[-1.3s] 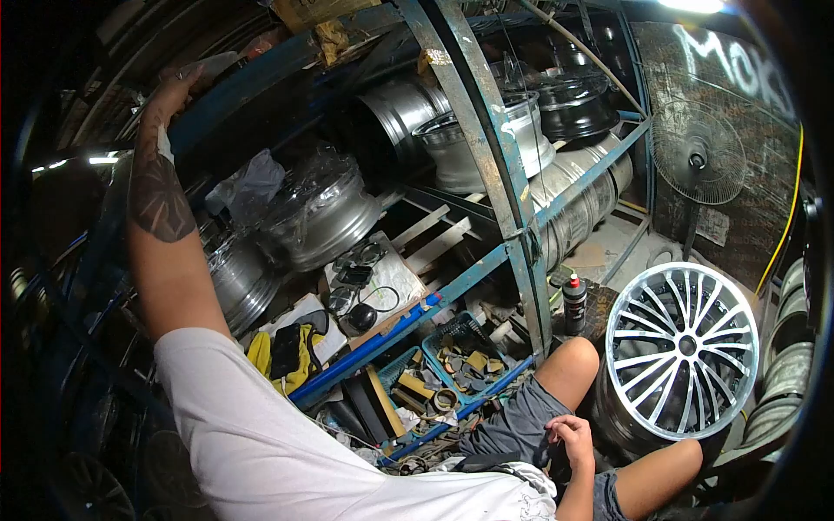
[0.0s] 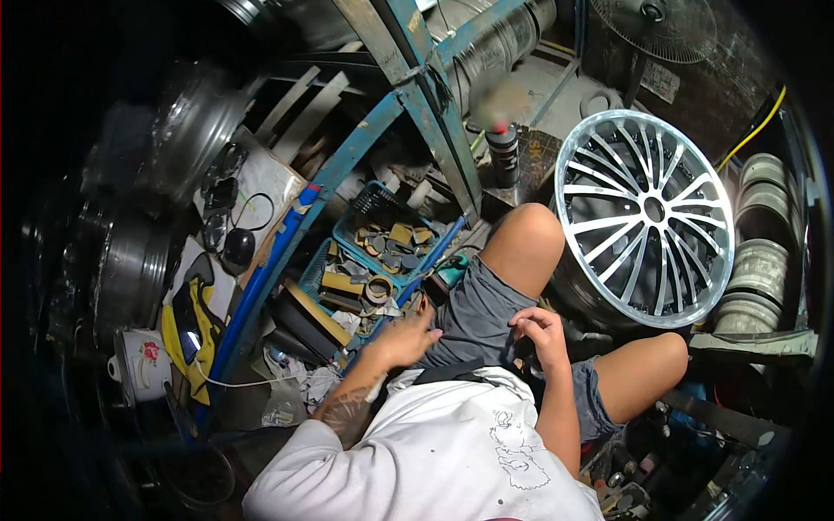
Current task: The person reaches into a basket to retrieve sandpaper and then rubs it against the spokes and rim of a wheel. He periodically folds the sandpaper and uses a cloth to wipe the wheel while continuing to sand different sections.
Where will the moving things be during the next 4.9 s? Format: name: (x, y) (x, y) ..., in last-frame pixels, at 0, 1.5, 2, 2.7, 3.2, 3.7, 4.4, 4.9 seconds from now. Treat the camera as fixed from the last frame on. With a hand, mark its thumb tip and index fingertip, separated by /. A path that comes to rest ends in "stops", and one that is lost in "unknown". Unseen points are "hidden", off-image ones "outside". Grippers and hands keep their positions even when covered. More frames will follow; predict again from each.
curled yellow sandpaper piece: hidden hidden hidden hidden hidden hidden (397, 217) (398, 244)
left hand: (437, 332)/(427, 300) (419, 260)/(415, 256) (409, 239)/(405, 233) (394, 221)/(384, 201) (395, 229)/(391, 217) (396, 214)/(393, 211) (402, 221)/(401, 230) (415, 227)/(406, 216)
right hand: (520, 323)/(513, 323) (476, 340)/(471, 324) stops

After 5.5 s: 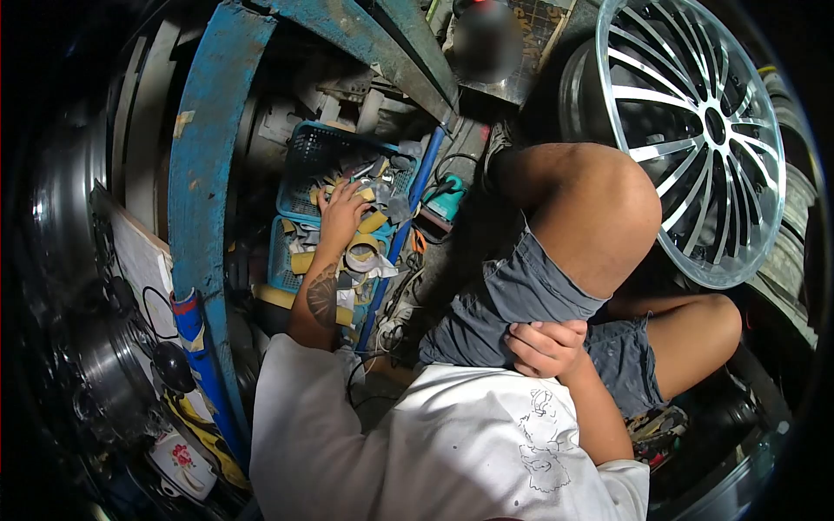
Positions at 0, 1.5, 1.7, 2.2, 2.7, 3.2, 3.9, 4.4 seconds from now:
left hand: (368, 205)/(361, 203) (374, 151)/(369, 152) (353, 153)/(357, 153) (386, 178)/(399, 173) (465, 282)/(477, 282) (465, 290)/(470, 302) (434, 272)/(446, 273) (433, 309)/(433, 301)
right hand: (518, 350)/(510, 337) (518, 351)/(511, 339) (519, 353)/(513, 343) (512, 356)/(511, 348) (520, 365)/(521, 361) (522, 373)/(523, 368) (543, 385)/(536, 385) (574, 358)/(563, 348)

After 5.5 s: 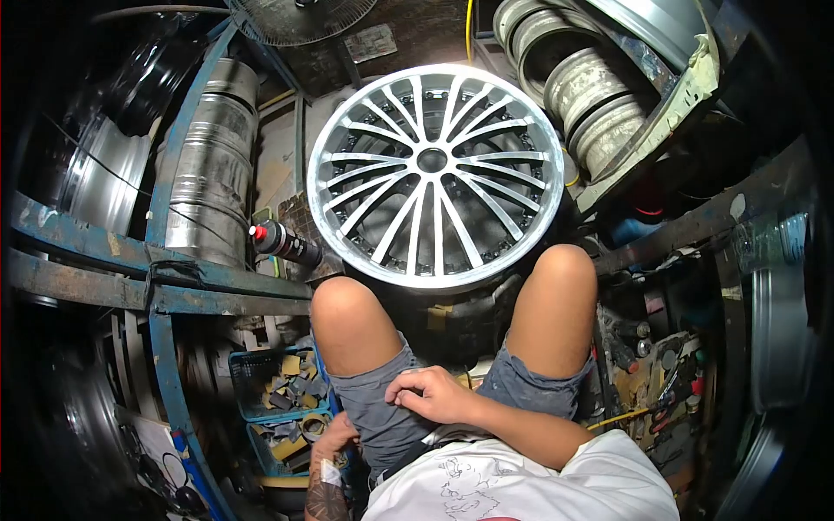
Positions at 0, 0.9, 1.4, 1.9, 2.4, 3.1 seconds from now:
small gray sandpaper piece with yellow backing: hidden (387, 273) (416, 186) (397, 248) (389, 247) (384, 254)
left hand: (360, 425)/(359, 410) (372, 269)/(375, 264) (383, 178)/(384, 169) (538, 324)/(525, 319) (542, 263)/(534, 268) (531, 249)/(535, 243)
right hand: (400, 398)/(390, 398) (407, 278)/(397, 270) (414, 201)/(417, 200) (400, 259)/(385, 246) (396, 261)/(386, 243) (383, 259)/(378, 247)

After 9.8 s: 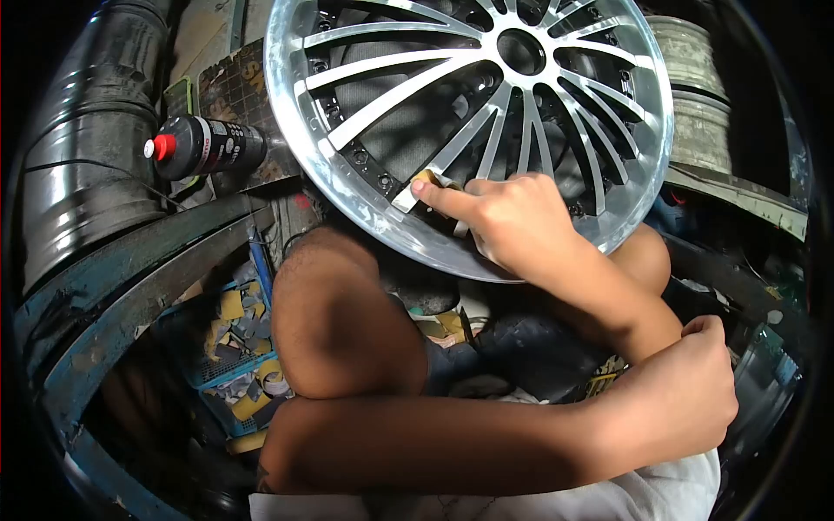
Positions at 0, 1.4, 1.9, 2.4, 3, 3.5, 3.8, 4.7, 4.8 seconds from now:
left hand: (649, 401)/(641, 392) (680, 413)/(672, 401) (688, 417)/(680, 408) (686, 413)/(679, 399) (687, 409)/(678, 398) (689, 410)/(680, 400) (689, 411)/(682, 401) (688, 416)/(680, 408) (690, 414)/(685, 404)
right hand: (472, 215)/(424, 186) (451, 230)/(420, 199) (465, 236)/(432, 202) (452, 230)/(418, 191) (449, 235)/(422, 201) (444, 236)/(416, 201) (455, 242)/(424, 203) (450, 232)/(414, 197) (447, 235)/(409, 199)

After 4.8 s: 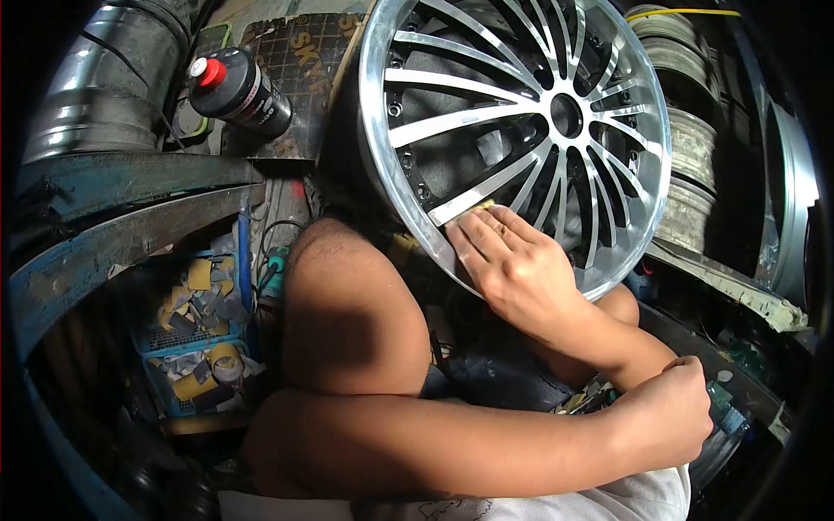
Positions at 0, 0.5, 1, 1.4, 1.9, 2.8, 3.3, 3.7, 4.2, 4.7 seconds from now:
small gray sandpaper piece with yellow backing: (480, 207) (477, 214) (457, 229) (479, 196) (475, 188) (474, 189) (474, 191) (471, 189) (504, 201) (551, 210)
right hand: (478, 256)/(455, 215) (484, 251)/(459, 213) (485, 252)/(469, 216) (491, 262)/(467, 215) (484, 257)/(470, 210) (482, 255)/(464, 212) (481, 254)/(462, 211) (478, 262)/(461, 217) (531, 234)/(516, 201) (528, 227)/(555, 224)

